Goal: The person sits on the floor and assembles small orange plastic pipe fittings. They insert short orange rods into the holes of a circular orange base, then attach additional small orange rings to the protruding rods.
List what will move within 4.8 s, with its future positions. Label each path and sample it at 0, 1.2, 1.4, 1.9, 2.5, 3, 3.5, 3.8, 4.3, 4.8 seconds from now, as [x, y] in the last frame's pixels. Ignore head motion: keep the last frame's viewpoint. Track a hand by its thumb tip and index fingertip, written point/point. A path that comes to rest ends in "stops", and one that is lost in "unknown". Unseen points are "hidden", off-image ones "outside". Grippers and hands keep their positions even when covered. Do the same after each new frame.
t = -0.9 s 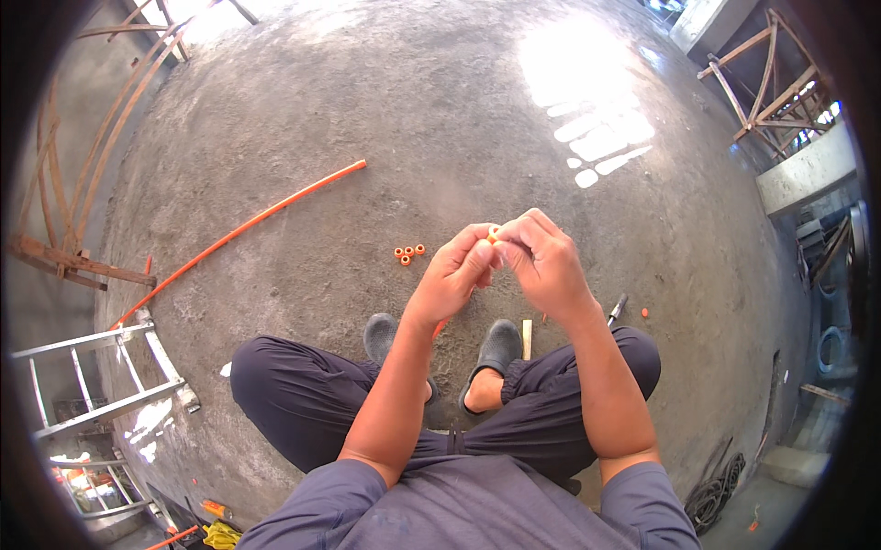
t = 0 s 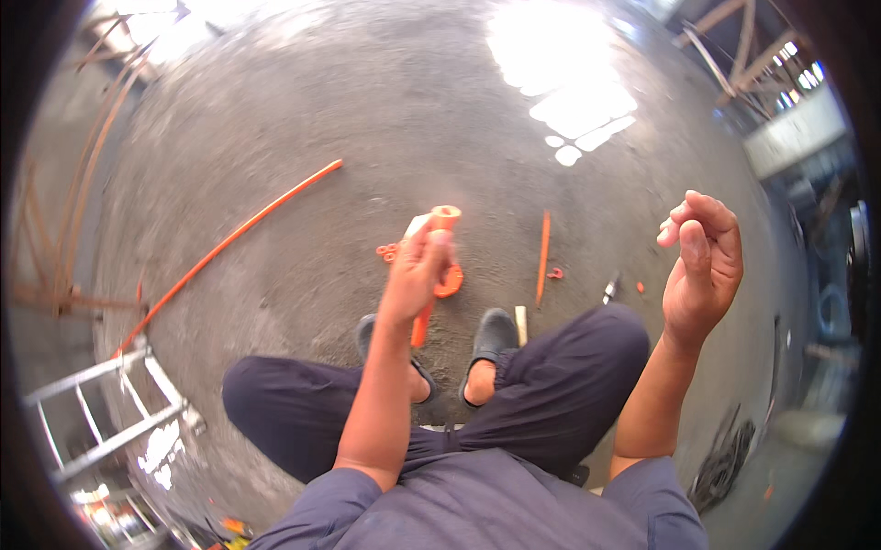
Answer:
short orange plastic pipe: [432, 272] [470, 294] [425, 289] [439, 246] [441, 263] [443, 273] stops
left hand: [443, 234]/[456, 223] [412, 230]/[425, 227] [412, 233]/[412, 230] [429, 254]/[432, 252] [442, 270]/[438, 264] [442, 279]/[439, 276] [446, 274]/[436, 273] [445, 275]/[440, 267] [446, 283]/[437, 256] [297, 235]/[286, 221]
right hand: [664, 218]/[665, 199] [548, 411]/[562, 402] [555, 406]/[562, 402] [606, 352]/[609, 342] [481, 238]/[469, 210] [446, 271]/[445, 264] [444, 268]/[442, 261] [464, 241]/[459, 220] [482, 228]/[481, 206] [498, 211]/[499, 190]

